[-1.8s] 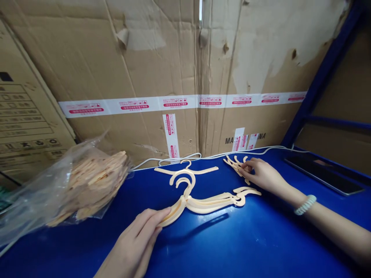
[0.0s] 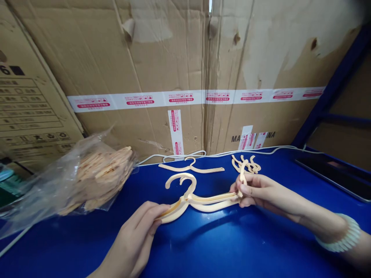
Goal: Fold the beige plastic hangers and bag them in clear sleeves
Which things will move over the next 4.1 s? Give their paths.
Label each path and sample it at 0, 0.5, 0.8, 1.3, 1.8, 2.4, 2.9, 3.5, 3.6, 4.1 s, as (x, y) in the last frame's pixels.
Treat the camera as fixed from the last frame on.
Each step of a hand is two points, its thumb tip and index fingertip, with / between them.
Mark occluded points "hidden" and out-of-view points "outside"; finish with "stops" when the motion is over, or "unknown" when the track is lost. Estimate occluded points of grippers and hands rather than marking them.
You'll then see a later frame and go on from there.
beige plastic hanger: (188, 198) (190, 208) (189, 195) (184, 194) (188, 215) (189, 205) stops
beige plastic hanger: (191, 205) (191, 205) (191, 205) (191, 205) (191, 205) (189, 200) (188, 198) stops
beige plastic hanger: hidden hidden hidden hidden (190, 199) (190, 195) (189, 192) stops
small beige hanger clip: (243, 177) (241, 180) (248, 176) (251, 181) (256, 215) hidden hidden hidden hidden (245, 196)
left hand: (156, 219)/(172, 211) (156, 222)/(175, 212) (158, 223)/(175, 212) (157, 220)/(164, 218) (163, 230)/(170, 234) (159, 223)/(170, 225) (159, 223)/(168, 223) (159, 223)/(169, 223) (158, 223)/(168, 223) (164, 234)/(175, 238)
right hand: (239, 186)/(239, 191) (235, 195)/(240, 196) (233, 195)/(240, 194) (257, 162)/(255, 172) (237, 217)/(241, 216) (236, 202)/(238, 208) (234, 198)/(237, 204) (233, 197)/(237, 203) (233, 197)/(238, 204) (247, 166)/(247, 167)

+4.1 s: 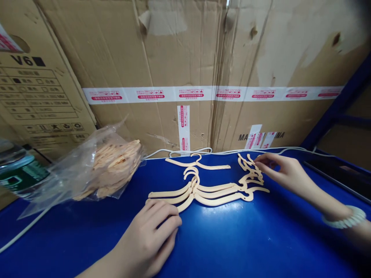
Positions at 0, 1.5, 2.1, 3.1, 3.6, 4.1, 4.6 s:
beige plastic hanger: (197, 163) (195, 189) (187, 190) (187, 190) (189, 190) (192, 197) (191, 200)
small beige hanger clip: hidden hidden (260, 163) (252, 154) (248, 162) (246, 170) (243, 175)
left hand: (173, 223)/(184, 228) (165, 215)/(174, 197) (170, 211)/(181, 199) (168, 210)/(182, 198) (168, 211)/(181, 199) (168, 212)/(183, 204) (168, 212)/(184, 205)
right hand: (255, 164)/(255, 165) (233, 198)/(241, 205) (260, 164)/(262, 165) (255, 159)/(263, 164) (243, 173)/(244, 170) (241, 181)/(236, 184) (239, 186)/(242, 189)

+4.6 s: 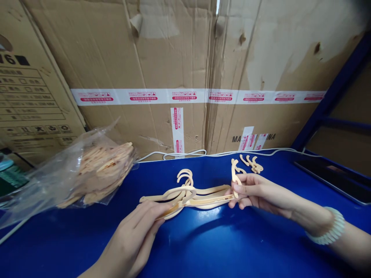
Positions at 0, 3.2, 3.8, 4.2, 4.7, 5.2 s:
beige plastic hanger: (183, 203) (188, 224) (190, 220) stops
small beige hanger clip: (235, 177) (257, 210) stops
left hand: (159, 218)/(175, 209) (165, 244)/(171, 247) (180, 268)/(188, 225) (188, 270)/(190, 221) (186, 270)/(190, 221) (189, 274)/(191, 220)

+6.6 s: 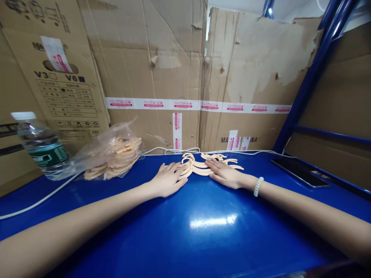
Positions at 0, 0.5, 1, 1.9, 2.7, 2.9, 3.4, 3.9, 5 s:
beige plastic hanger: (192, 171) (191, 171) (191, 171) (195, 164) (208, 174) (207, 175) (207, 176) (204, 182) (194, 181)
beige plastic hanger: (193, 164) (187, 159) stops
small beige hanger clip: (237, 168) (231, 166) (231, 166) (237, 168) hidden hidden hidden hidden (237, 178)
small beige hanger clip: hidden (215, 155) (187, 156) (149, 170) (150, 180) (148, 180) (150, 180) (146, 181) (146, 191)
left hand: (187, 178)/(187, 165) (182, 216)/(196, 207) (182, 203)/(187, 186) (167, 171)/(162, 174) (166, 182)/(160, 188) (165, 181)/(159, 187) (166, 184)/(160, 189) (165, 187)/(154, 191) (180, 238)/(192, 217)
right hand: (209, 175)/(204, 163) (216, 155)/(216, 152) (199, 162)/(199, 169) (205, 170)/(206, 172) (214, 179)/(211, 178) (214, 181)/(211, 180) (215, 180)/(212, 180) (214, 187)/(210, 185) (210, 187)/(206, 189)

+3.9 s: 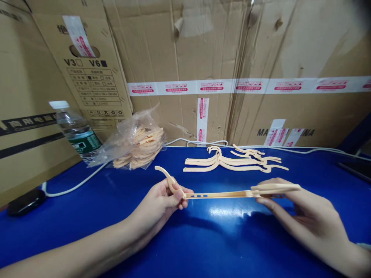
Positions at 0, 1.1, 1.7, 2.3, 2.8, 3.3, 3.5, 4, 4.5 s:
beige plastic hanger: (252, 194) (231, 186) (227, 172) (225, 169) stops
small beige hanger clip: hidden (327, 202) (313, 176) (302, 176) (294, 176) stops
small beige hanger clip: (170, 180) (171, 197) (170, 186) (172, 176) stops
small beige hanger clip: hidden hidden hidden hidden (246, 150) (245, 149) (246, 148) (199, 190) (190, 183)
left hand: (194, 193)/(179, 193) (215, 264)/(230, 236) (204, 226)/(214, 201) (204, 214)/(212, 198) (200, 218)/(217, 214) (201, 218)/(215, 214) (202, 218)/(217, 214) (210, 198)/(208, 191) (198, 175)/(196, 188)
right hand: (263, 199)/(257, 197) (250, 196)/(244, 197) (255, 177)/(249, 182) (270, 174)/(268, 177) (263, 152)/(263, 153) (249, 150)/(250, 147) (247, 145)/(248, 145) (208, 196)/(212, 190) (234, 163)/(234, 165)

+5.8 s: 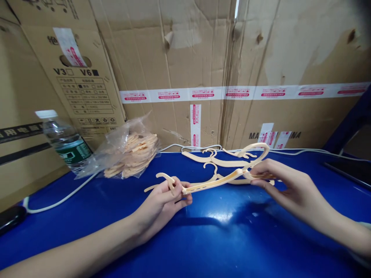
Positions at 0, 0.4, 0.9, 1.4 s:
beige plastic hanger: (245, 171) (243, 176) (238, 184) (236, 181)
left hand: (189, 183)/(181, 190) (187, 184)/(178, 190) (186, 187)/(173, 191) (187, 188)/(172, 190)
right hand: (255, 178)/(251, 178) (257, 179)/(252, 179) (255, 189)/(249, 190) (254, 190)/(247, 190)

